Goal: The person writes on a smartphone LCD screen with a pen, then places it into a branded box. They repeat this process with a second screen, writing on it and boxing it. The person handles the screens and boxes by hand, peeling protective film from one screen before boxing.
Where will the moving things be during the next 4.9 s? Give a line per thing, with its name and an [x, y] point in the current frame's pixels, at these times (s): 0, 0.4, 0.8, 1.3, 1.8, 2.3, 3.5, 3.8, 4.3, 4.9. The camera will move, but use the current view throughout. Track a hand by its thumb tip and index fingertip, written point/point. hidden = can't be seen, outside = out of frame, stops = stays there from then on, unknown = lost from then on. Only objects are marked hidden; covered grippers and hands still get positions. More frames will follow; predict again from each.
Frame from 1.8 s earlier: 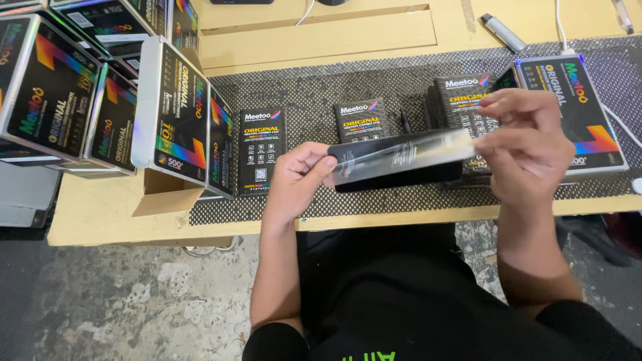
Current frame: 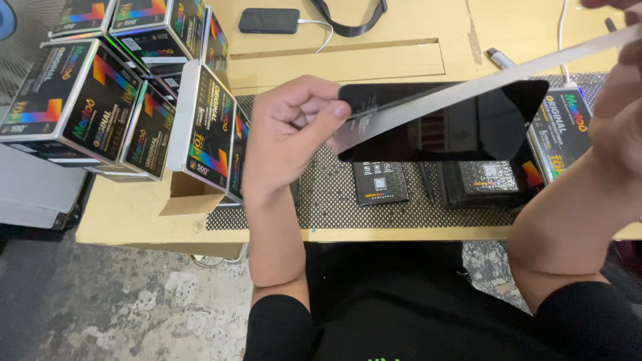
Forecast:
smartphone LCD screen with printed film: [441, 122] [435, 141] [405, 89] [431, 97] [405, 83] [377, 93] [379, 137] [377, 136] [378, 136] [404, 153]
left hand: [346, 115]/[347, 115] [336, 115]/[340, 119] [327, 118]/[327, 113] [358, 140]/[358, 133] [338, 140]/[338, 135] [376, 163]/[354, 147] [373, 194]/[354, 175] [373, 194]/[353, 175] [372, 194]/[352, 175] [384, 210]/[367, 187]

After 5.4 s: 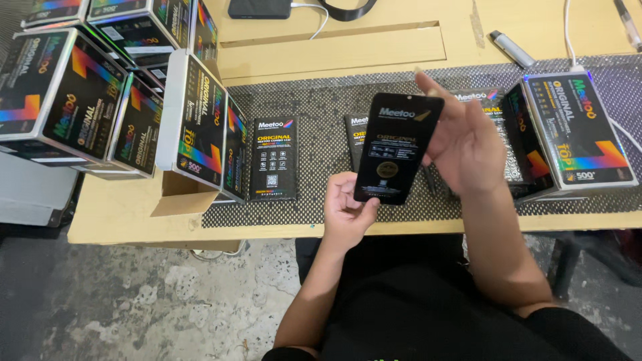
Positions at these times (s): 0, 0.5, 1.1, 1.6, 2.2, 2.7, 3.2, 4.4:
smartphone LCD screen with printed film: [397, 148] [470, 164] [520, 141] [437, 165] [392, 149] [373, 143] [374, 156] [368, 160]
black Meetoo bubble sleeve: [359, 148] [359, 148] [377, 154] [378, 159] stops
black pen: [427, 176] [427, 176] [427, 176] [427, 176] [427, 176] [427, 176] [427, 176] [409, 144]
left hand: [378, 205]/[359, 182] [417, 218]/[412, 188] [406, 208]/[405, 176] [384, 185]/[389, 177] [385, 191]/[389, 166] [369, 184]/[364, 156] [362, 187]/[353, 160] [359, 196]/[355, 175]
right hand: [469, 110]/[418, 87] [461, 205]/[454, 191] [506, 185]/[505, 169] [433, 198]/[430, 185] [407, 203]/[414, 160] [392, 211]/[389, 192] [400, 204]/[391, 192] [401, 184]/[401, 152]

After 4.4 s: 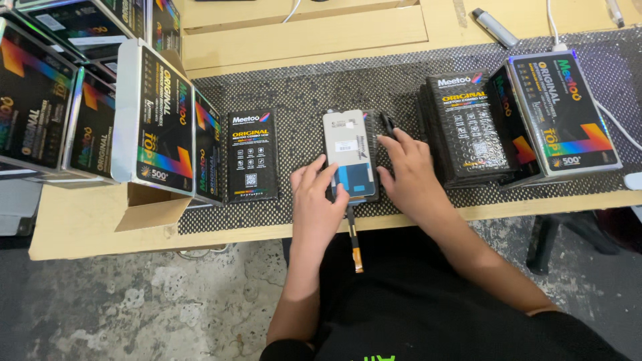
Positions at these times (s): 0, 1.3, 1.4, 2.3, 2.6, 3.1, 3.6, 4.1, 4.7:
black pen: [391, 133] [394, 148] [404, 148] [414, 134] [378, 147] [386, 132] [381, 134] stops
right hand: [384, 176]/[383, 142] [412, 159]/[406, 104] [421, 154]/[412, 107] [427, 127]/[429, 123] [362, 138]/[372, 130] [353, 148]/[359, 142] [350, 147]/[359, 141] stops

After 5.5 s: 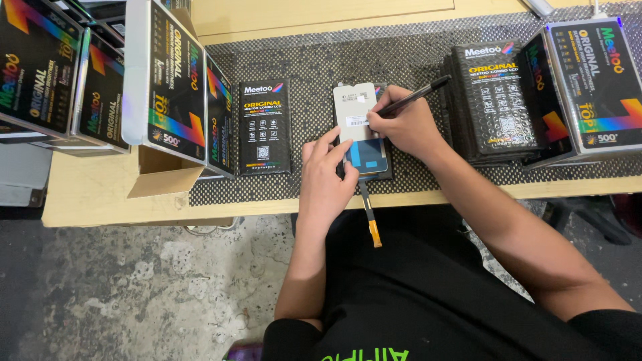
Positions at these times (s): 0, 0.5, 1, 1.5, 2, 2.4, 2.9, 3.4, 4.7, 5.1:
black pen: [408, 99] [411, 97] [410, 98] [410, 98] [410, 99] [412, 98] [417, 91] [439, 95] [418, 108] [440, 108]
left hand: [348, 170]/[351, 148] [348, 170]/[351, 147] [348, 170]/[351, 147] [348, 170]/[351, 147] [348, 170]/[351, 147] [348, 169]/[351, 146] [348, 171]/[351, 147] [347, 170]/[350, 148] [341, 192]/[357, 150] [370, 182]/[352, 143]
right hand: [365, 120]/[376, 117] [366, 119]/[377, 118] [366, 120]/[377, 117] [366, 120]/[376, 117] [367, 119]/[378, 118] [367, 119]/[377, 117] [374, 111]/[380, 113] [410, 141]/[411, 92] [403, 152]/[415, 132] [401, 162]/[402, 131]

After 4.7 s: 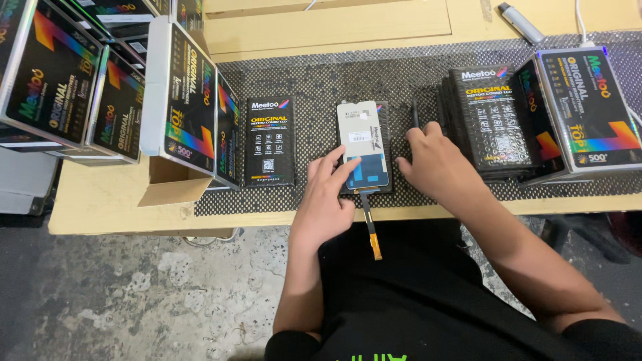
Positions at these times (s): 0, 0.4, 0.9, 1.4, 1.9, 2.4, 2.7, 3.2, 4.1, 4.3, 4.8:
smartphone LCD screen with printed film: [363, 145] [360, 146] [361, 146] [358, 145] [379, 131] [423, 141] [410, 147] [421, 146] [507, 130] [558, 107] [504, 97]
black Meetoo bubble sleeve: [384, 147] [384, 147] [384, 147] [384, 147] [402, 130] [419, 135] [408, 135] [365, 150] [393, 157] [396, 163] [405, 176]
black pen: [416, 128] [437, 130] [437, 130] [437, 130] [437, 130] [437, 130] [437, 130] [437, 130] [437, 130] [437, 130] hidden
left hand: [342, 206]/[359, 166] [371, 197]/[353, 160] [367, 187]/[346, 154] [364, 188]/[347, 154] [385, 185]/[387, 148] [427, 206]/[432, 170] [386, 183]/[388, 159] [330, 169]/[341, 150] [385, 202]/[358, 138] [387, 204]/[359, 144] [390, 211]/[365, 156]
right hand: [403, 169]/[414, 149] [400, 178]/[401, 148] [395, 198]/[394, 164] [369, 215]/[366, 178] [402, 192]/[399, 151] [416, 184]/[406, 158] [416, 187]/[410, 157] [416, 191]/[416, 162] [475, 183]/[497, 150] [511, 162]/[537, 126] [466, 152]/[489, 112]

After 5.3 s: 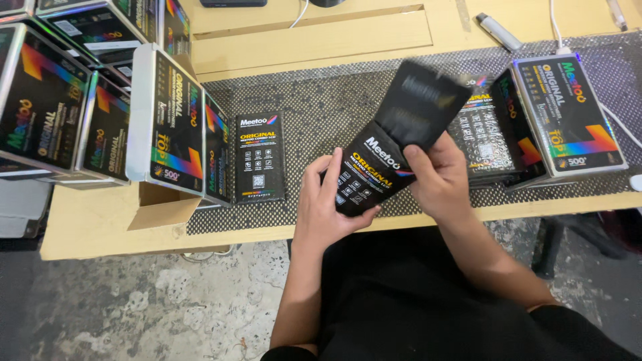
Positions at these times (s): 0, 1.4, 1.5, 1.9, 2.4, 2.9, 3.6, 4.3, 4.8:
black Meetoo bubble sleeve: [373, 168] [457, 134] [480, 130] stops
left hand: [378, 213]/[338, 154] [433, 191]/[416, 133] [453, 177]/[449, 129] [467, 168]/[462, 137] [472, 192]/[461, 146] [484, 192]/[450, 133] [494, 184]/[452, 120] [452, 203]/[435, 147] [354, 169]/[341, 150]
right hand: [414, 155]/[415, 134] [479, 200]/[484, 172] [487, 204]/[500, 169] [498, 190]/[508, 159] [511, 185]/[519, 156] [502, 185]/[513, 158] [498, 185]/[513, 157] [477, 216]/[477, 208] [434, 238]/[426, 230]

